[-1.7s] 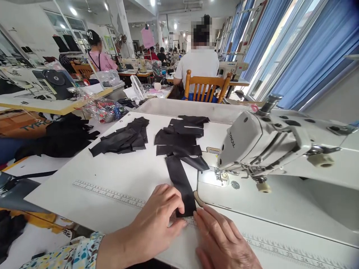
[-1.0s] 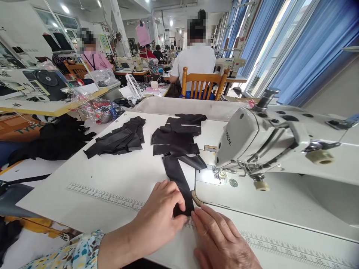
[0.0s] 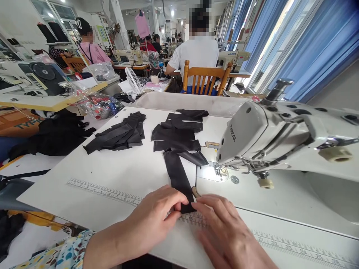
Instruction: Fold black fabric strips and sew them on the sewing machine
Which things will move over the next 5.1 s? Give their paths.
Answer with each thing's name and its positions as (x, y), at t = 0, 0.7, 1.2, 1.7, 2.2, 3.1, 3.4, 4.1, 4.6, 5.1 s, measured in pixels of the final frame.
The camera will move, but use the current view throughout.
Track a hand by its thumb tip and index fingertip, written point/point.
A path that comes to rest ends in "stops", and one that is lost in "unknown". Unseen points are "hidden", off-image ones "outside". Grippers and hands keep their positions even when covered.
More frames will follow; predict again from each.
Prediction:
black fabric strip: (178, 181) (176, 180) (177, 179) (178, 181) (185, 188) (186, 189) (186, 190) (185, 189) (186, 189) (186, 173)
left hand: (173, 210)/(186, 209) (174, 212)/(183, 205) (178, 207)/(186, 207) (177, 208)/(182, 215) (175, 213)/(177, 225) (171, 213)/(171, 221) (171, 214)/(172, 222) (172, 212)/(187, 225) (171, 217)/(181, 228) (183, 210)/(173, 223)
right hand: (205, 227)/(192, 207) (196, 209)/(186, 211) (197, 207)/(190, 211) (197, 208)/(194, 219) (200, 216)/(197, 229) (199, 217)/(201, 230) (201, 218)/(201, 230) (204, 220)/(196, 223) (206, 219)/(196, 221) (204, 215)/(198, 222)

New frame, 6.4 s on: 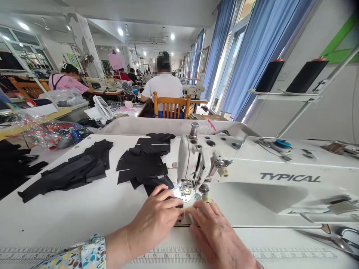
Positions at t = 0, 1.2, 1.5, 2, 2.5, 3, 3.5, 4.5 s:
black fabric strip: (171, 196) (172, 195) (172, 197) (171, 192) (171, 193) (172, 190) (171, 190) (170, 187)
left hand: (180, 208)/(184, 219) (178, 204)/(183, 211) (178, 205)/(181, 212) (179, 204)/(179, 214) (178, 202)/(179, 213) (180, 199)/(185, 207) (180, 200)/(185, 208) (180, 198)/(181, 207)
right hand: (196, 224)/(184, 219) (192, 215)/(182, 203) (191, 217)/(182, 208) (192, 215)/(181, 206) (191, 215)/(182, 202) (192, 207)/(184, 195) (192, 211)/(181, 198) (191, 208)/(181, 199)

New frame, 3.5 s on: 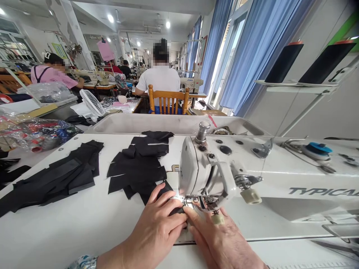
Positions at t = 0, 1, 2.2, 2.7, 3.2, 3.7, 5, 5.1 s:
black fabric strip: (171, 200) (170, 197) (173, 200) (171, 198) (170, 196) (170, 192) (170, 190) (169, 181)
left hand: (182, 213)/(188, 223) (182, 211)/(183, 223) (178, 220)/(183, 227) (172, 221)/(183, 234) (174, 220)/(187, 226) (174, 222)/(189, 225) (179, 202)/(176, 185) (179, 211)/(180, 199)
right hand: (196, 225)/(183, 210) (195, 222)/(184, 210) (196, 237)/(185, 229) (199, 232)/(188, 232) (198, 238)/(187, 229) (201, 239)/(186, 223) (200, 232)/(185, 219) (199, 233)/(185, 219)

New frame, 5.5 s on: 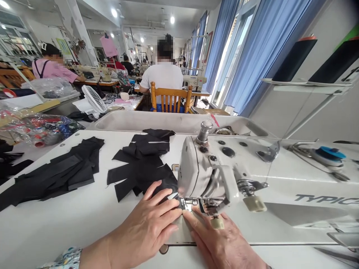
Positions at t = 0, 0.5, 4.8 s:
black fabric strip: (166, 182) (166, 180) (135, 183)
chain of sewn black strips: (142, 157) (142, 157) (129, 149)
left hand: (174, 220)/(182, 220) (173, 214)/(179, 213) (128, 172)/(139, 161)
right hand: (197, 232)/(185, 217) (198, 225)/(183, 207) unknown

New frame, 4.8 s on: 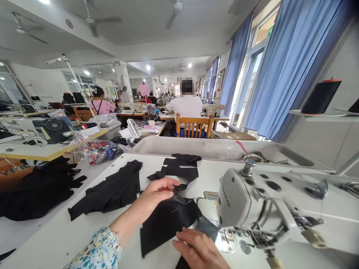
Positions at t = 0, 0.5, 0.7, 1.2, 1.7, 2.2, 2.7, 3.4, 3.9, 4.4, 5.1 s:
black fabric strip: (178, 205) (186, 231) (187, 240) (201, 249) (196, 256) (201, 258) (207, 257) (203, 263) (200, 261) (181, 254) (196, 241)
chain of sewn black strips: (175, 173) (178, 185) (178, 189) (177, 192) (179, 196) (178, 197) (178, 200) (179, 199) (180, 196) (174, 193) (178, 194)
left hand: (173, 194)/(180, 185) (182, 227)/(186, 215) (181, 233)/(186, 218) (195, 268)/outside (177, 253)/(190, 268) outside outside (183, 265)/(192, 267) (196, 252)/(188, 225) (168, 235)/(171, 219) (200, 248)/(193, 224)

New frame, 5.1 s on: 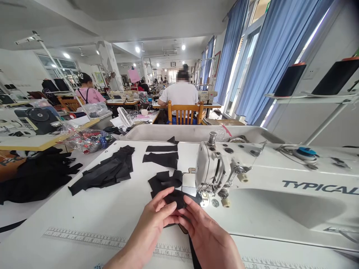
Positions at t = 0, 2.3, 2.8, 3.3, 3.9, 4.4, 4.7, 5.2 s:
black fabric strip: (177, 200) (178, 175) stops
chain of sewn black strips: (164, 169) (175, 155) stops
black fabric strip: hidden (108, 173) (129, 186) (167, 217) (171, 216) (171, 216) (174, 222) (174, 221)
left hand: (176, 200)/(175, 188) (103, 175)/(103, 173) (127, 185)/(134, 172) (149, 228)/(164, 216) (165, 249)/(173, 233) (170, 250)/(179, 229) (177, 243)/(183, 228) (180, 244)/(188, 243)

